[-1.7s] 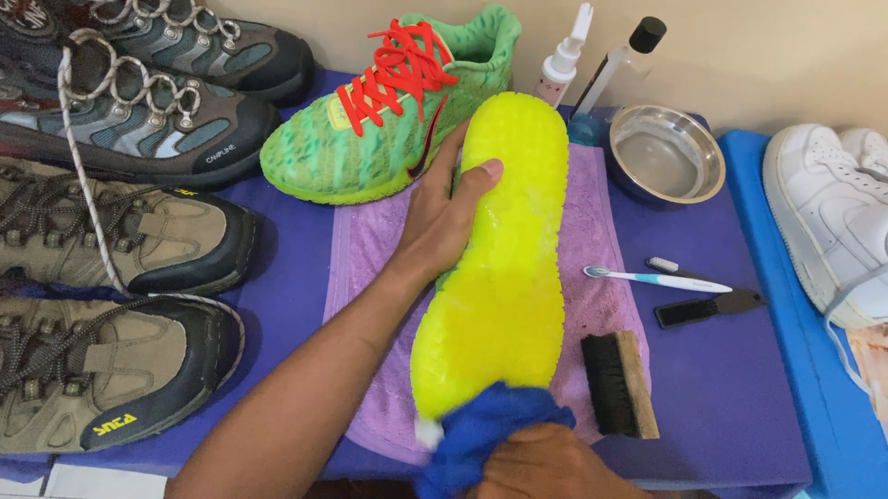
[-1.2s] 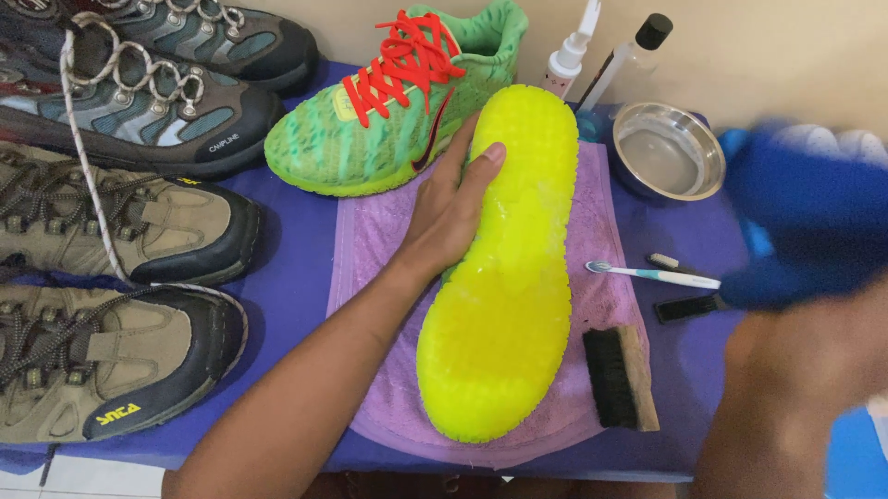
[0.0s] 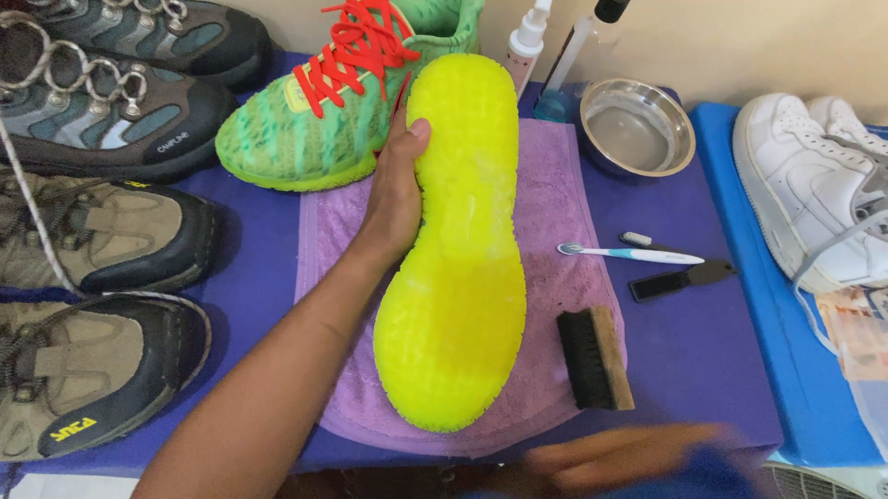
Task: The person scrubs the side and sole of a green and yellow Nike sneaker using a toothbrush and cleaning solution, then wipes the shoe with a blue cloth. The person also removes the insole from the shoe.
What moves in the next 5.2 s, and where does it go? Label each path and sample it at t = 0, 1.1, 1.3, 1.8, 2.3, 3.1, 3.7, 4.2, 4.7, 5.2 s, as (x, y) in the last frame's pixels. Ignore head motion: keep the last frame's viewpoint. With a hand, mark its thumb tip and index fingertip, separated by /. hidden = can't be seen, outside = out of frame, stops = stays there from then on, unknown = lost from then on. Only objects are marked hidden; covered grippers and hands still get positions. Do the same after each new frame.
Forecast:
green sneaker with red laces: (458, 243) (453, 255) (452, 257) (433, 235) (436, 231) (435, 237) (436, 235) (459, 235) stops
blue cloth: (680, 478) (686, 380) stops
left hand: (421, 128)/(436, 87) (454, 183)/(462, 155) (440, 156)/(453, 171) (464, 235)/(457, 190) (461, 245)/(446, 183) (449, 240)/(426, 202) (454, 245)/(430, 202) (483, 260)/(470, 184) (499, 247)/(471, 157) (495, 238)/(478, 162)
right hand: (610, 480)/(575, 457) (519, 169)/(549, 168) (507, 111)/(561, 118) (524, 145)/(508, 139) (511, 173)/(519, 175) (529, 163)/(532, 149) (512, 171)/(523, 160) (512, 196)/(518, 190) (496, 224)/(511, 205) (500, 207)/(513, 190)

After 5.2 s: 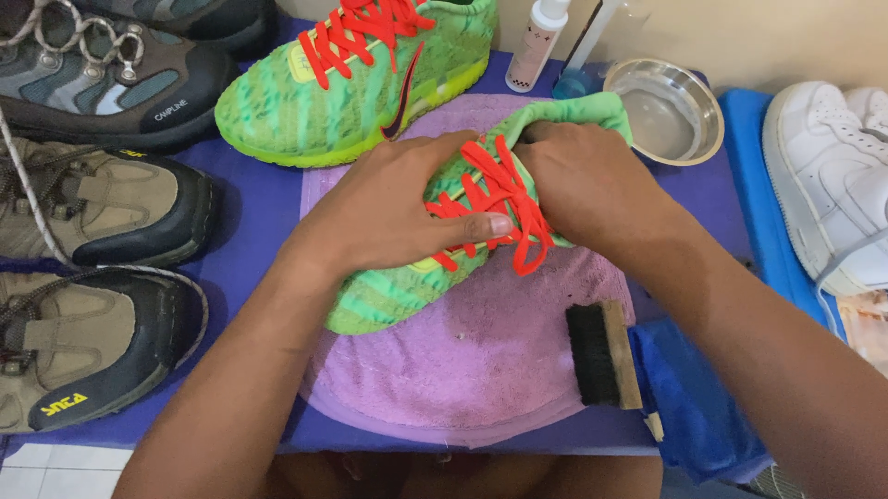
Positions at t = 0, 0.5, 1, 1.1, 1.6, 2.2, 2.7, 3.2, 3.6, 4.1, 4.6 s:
green sneaker with red laces: (469, 222) (487, 224) (485, 223) (489, 222) (492, 206) (500, 221) (502, 193) (495, 192) (480, 186) (338, 111) (261, 39)
green sneaker with red laces: (358, 76) (358, 76) (358, 76) (358, 76) (358, 76) (358, 76) (358, 76) (358, 76) (358, 76) (478, 32) (413, 5)
left hand: (507, 227)/(492, 144) (524, 247)/(565, 132) (521, 247)/(516, 210) (520, 250)/(534, 200) (500, 228)/(525, 197) (507, 229)/(515, 209) (497, 196)/(480, 173) (432, 163)/(440, 125) (484, 150)/(437, 101) (288, 28)/(313, 10) outside
right hand: (512, 193)/(526, 175) (545, 188)/(551, 179) (559, 182)/(563, 184) (552, 185)/(559, 184) (647, 140)/(653, 119) (658, 151)/(680, 129) (650, 170)/(683, 124) (589, 198)/(611, 150) (551, 215)/(582, 140) (462, 69)/outside (387, 19)/(419, 31)

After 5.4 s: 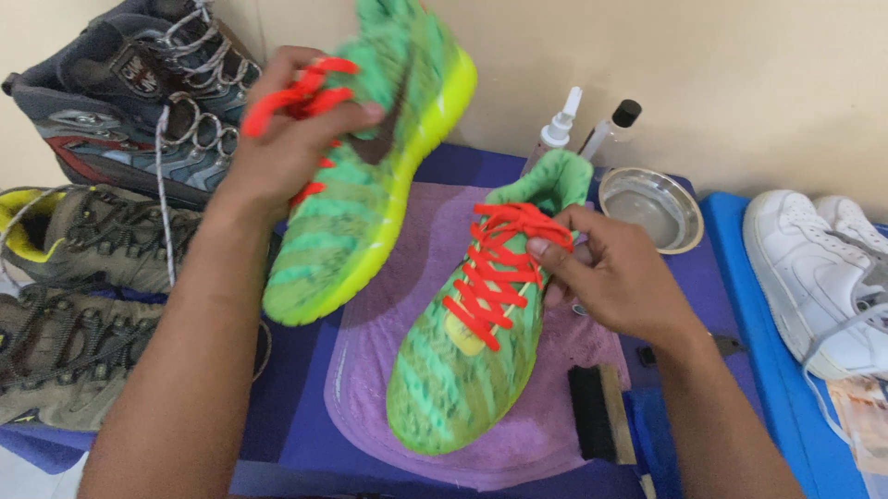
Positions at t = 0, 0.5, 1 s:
green sneaker with red laces: (368, 166) (409, 170) (418, 183)
green sneaker with red laces: (486, 305) (474, 279) (477, 286)
left hand: (374, 110)/(334, 70) (436, 171)/(432, 112) (442, 182)/(436, 138)

